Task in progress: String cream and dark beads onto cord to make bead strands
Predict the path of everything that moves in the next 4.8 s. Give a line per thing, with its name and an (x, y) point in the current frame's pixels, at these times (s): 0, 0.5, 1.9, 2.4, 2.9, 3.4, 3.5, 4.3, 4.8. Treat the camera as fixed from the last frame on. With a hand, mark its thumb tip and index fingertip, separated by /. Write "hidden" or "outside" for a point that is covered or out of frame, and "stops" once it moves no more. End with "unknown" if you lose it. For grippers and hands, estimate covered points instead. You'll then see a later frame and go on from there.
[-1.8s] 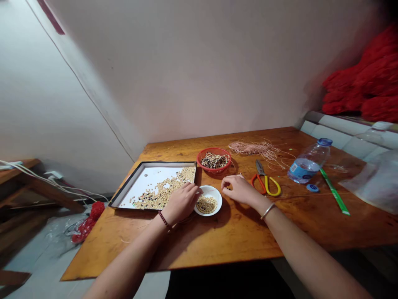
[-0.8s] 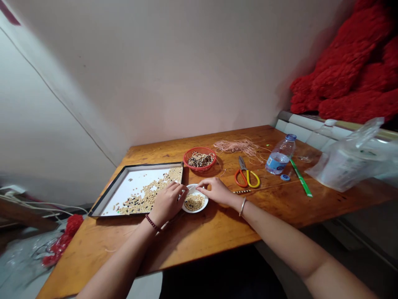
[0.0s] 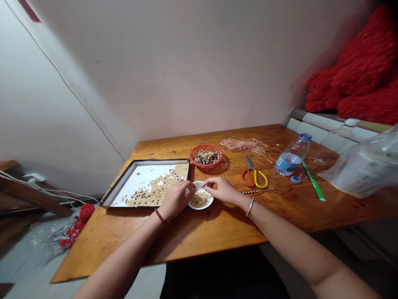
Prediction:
left hand: (195, 190)/(195, 190) (196, 189)/(195, 190) (198, 191)/(197, 192) (178, 177)/(177, 175) (181, 191)/(184, 187) (179, 188)/(181, 188) stops
right hand: (205, 188)/(201, 189) (210, 182)/(206, 182) (206, 178)/(205, 184) (203, 186)/(203, 189) (204, 185)/(203, 189) (204, 186)/(203, 190) (204, 187)/(203, 190) (204, 188)/(204, 191) (204, 190)/(204, 193)

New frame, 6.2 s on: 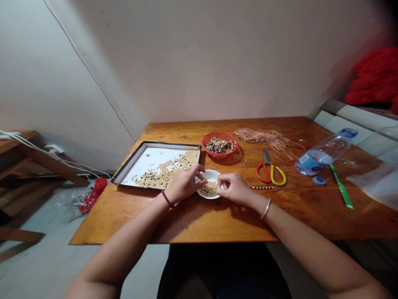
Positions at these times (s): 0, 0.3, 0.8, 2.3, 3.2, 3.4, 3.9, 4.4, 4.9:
short thin pink cord: (212, 181) (212, 181) (211, 179) (213, 172) (211, 176) (210, 176) (209, 177) (206, 178) (208, 182)
left hand: (206, 183)/(204, 172) (205, 181)/(205, 175) (208, 182)/(204, 171) (179, 165)/(180, 166) (189, 163)/(190, 162) (200, 169)/(203, 171) (204, 173)/(203, 175) (199, 173)/(200, 175) (206, 179)/(205, 180)
right hand: (218, 189)/(221, 192) (218, 189)/(220, 192) (213, 180)/(214, 185) (216, 177)/(214, 179) (215, 180)/(217, 184) (213, 182)/(215, 185) (214, 177)/(212, 179) (212, 185)/(211, 186) (210, 186)/(211, 190)

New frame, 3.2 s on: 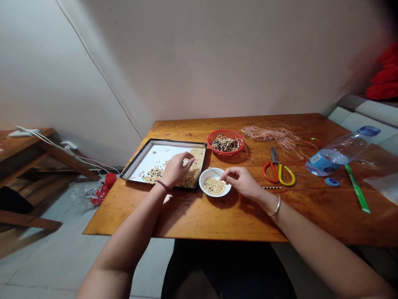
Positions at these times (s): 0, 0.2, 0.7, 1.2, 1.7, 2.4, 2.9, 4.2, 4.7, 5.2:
left hand: (194, 161)/(195, 159) (206, 167)/(208, 168) (209, 171)/(208, 173) (205, 170)/(205, 173) (211, 176)/(210, 178) (181, 165)/(181, 166) (178, 163)/(179, 166) (177, 165)/(178, 165) (185, 164)/(185, 166) (185, 166)/(185, 167)
right hand: (221, 178)/(222, 182) (218, 179)/(220, 183) (219, 175)/(217, 176) (217, 183)/(216, 183) (215, 184)/(216, 187) (215, 181)/(213, 186) (218, 175)/(215, 178) stops

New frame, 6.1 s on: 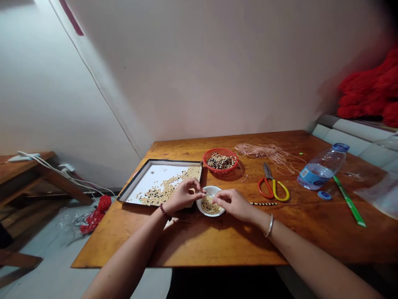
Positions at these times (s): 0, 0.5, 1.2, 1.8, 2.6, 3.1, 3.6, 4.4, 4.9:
left hand: (206, 196)/(200, 192) (207, 197)/(198, 191) (207, 198)/(201, 195) (207, 197)/(203, 195) (214, 202)/(211, 199) (209, 197)/(209, 197) (174, 178)/(174, 177) (173, 181)/(177, 179) (176, 182)/(182, 180)
right hand: (214, 200)/(212, 206) (215, 204)/(219, 212) (216, 204)/(219, 212) (215, 202)/(217, 210) (214, 200)/(214, 208) (213, 198)/(212, 202) stops

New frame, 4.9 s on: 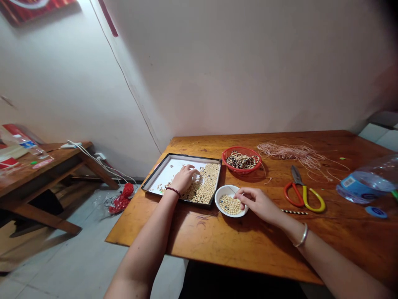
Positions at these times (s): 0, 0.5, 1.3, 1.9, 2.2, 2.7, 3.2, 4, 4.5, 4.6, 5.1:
short thin pink cord: (233, 191) (234, 191) (231, 194) (231, 192) (232, 191) (234, 190) (231, 192) (229, 198) stops
left hand: (194, 176)/(199, 175) (194, 177)/(199, 176) (197, 177)/(197, 178) (196, 177)/(195, 179) (196, 178)/(195, 179) (207, 176)/(206, 178) (220, 191)/(220, 189) (223, 195)/(223, 190) (223, 195)/(223, 190) (223, 195)/(223, 190) (225, 196)/(223, 193)
right hand: (235, 196)/(234, 200) (236, 194)/(235, 199) (233, 197)/(232, 202) (235, 196)/(233, 200) (235, 194)/(234, 200) (236, 192)/(232, 195) (234, 199)/(233, 204) (233, 206)/(234, 213) (233, 205)/(235, 211) stops

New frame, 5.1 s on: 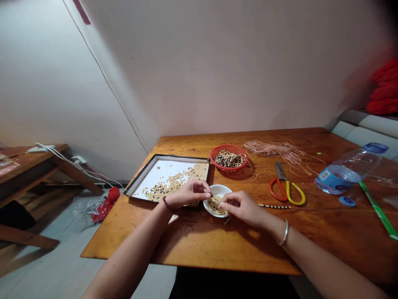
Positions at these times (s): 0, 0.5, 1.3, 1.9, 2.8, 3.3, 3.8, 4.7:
short thin pink cord: (216, 200) (216, 195) (222, 190) (225, 192) (226, 191) (219, 193) (220, 195) (221, 195)
left hand: (211, 198)/(211, 195) (212, 194)/(212, 195) (181, 177)/(183, 177) (189, 180)/(194, 179) (200, 191)/(198, 192) (212, 190)/(212, 190) (215, 192)/(215, 193) (216, 194)/(215, 194)
right hand: (220, 205)/(221, 212) (229, 187)/(217, 197) (223, 194)/(221, 198) (226, 193)/(225, 198) (227, 190)/(226, 195) (224, 197)/(226, 202) (225, 199)/(228, 204) (228, 198)/(232, 204)

